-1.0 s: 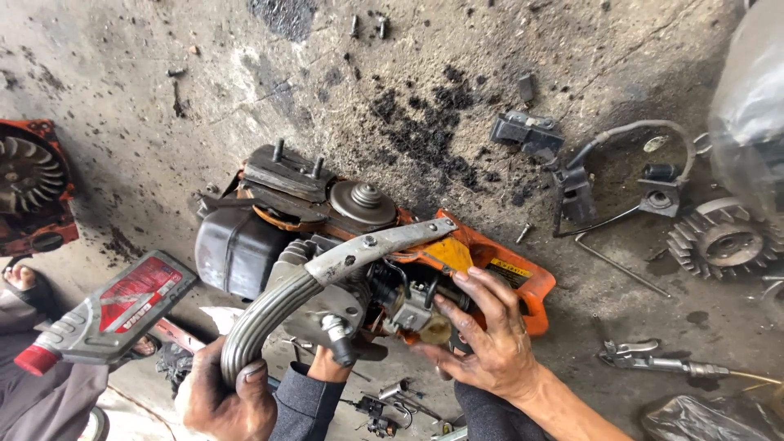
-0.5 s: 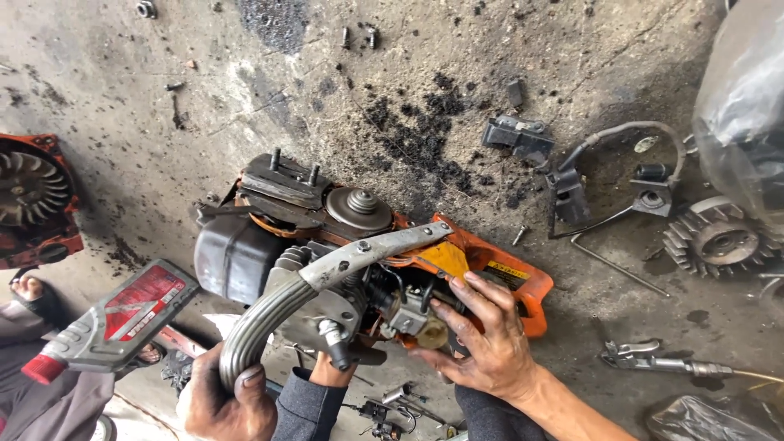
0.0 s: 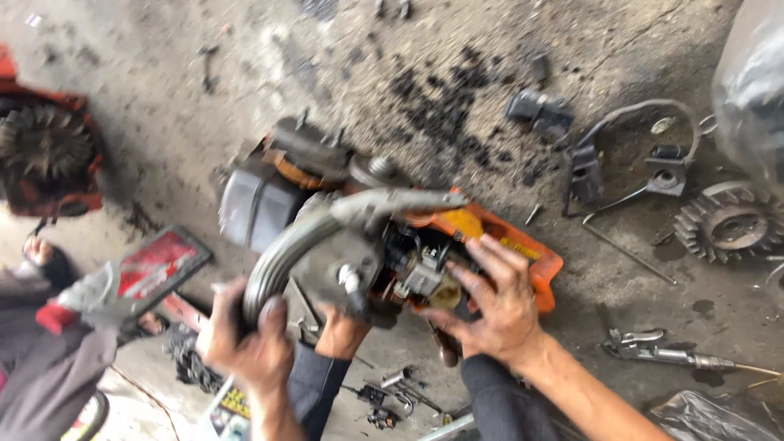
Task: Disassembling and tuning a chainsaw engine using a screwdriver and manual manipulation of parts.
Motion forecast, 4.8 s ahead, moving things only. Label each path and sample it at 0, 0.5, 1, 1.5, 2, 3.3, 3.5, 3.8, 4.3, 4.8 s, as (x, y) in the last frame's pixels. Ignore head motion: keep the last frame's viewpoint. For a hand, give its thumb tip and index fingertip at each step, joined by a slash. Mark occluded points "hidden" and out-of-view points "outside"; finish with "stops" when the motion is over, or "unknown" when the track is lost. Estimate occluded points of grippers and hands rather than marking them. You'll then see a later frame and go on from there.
orange chainsaw with grey handle: (365, 245) (348, 291) (376, 208) (389, 212) (384, 226) (388, 235) (380, 250) (377, 304) stops
long screwdriver with dark handle: (439, 339) (439, 339) (423, 354) (403, 374) (394, 370) (393, 350) (403, 348) (400, 356) (396, 375) (398, 377)
left hand: (273, 298)/(251, 285) (439, 360)/(425, 355) (457, 328)/(439, 317) (408, 382)/(396, 360) (401, 373)/(386, 359) (401, 351)/(390, 342) (405, 360)/(394, 348) (404, 364)/(391, 354) (403, 365)/(391, 356) (398, 376)/(395, 352)
right hand: (421, 316)/(453, 260) (412, 330)/(439, 294) (482, 306)/(509, 272) (485, 291)/(510, 275) (481, 305)/(503, 282) (489, 300)/(502, 276) (477, 326)/(516, 273) (421, 374)/(418, 354) (398, 358)/(403, 368) (399, 361)/(401, 366)

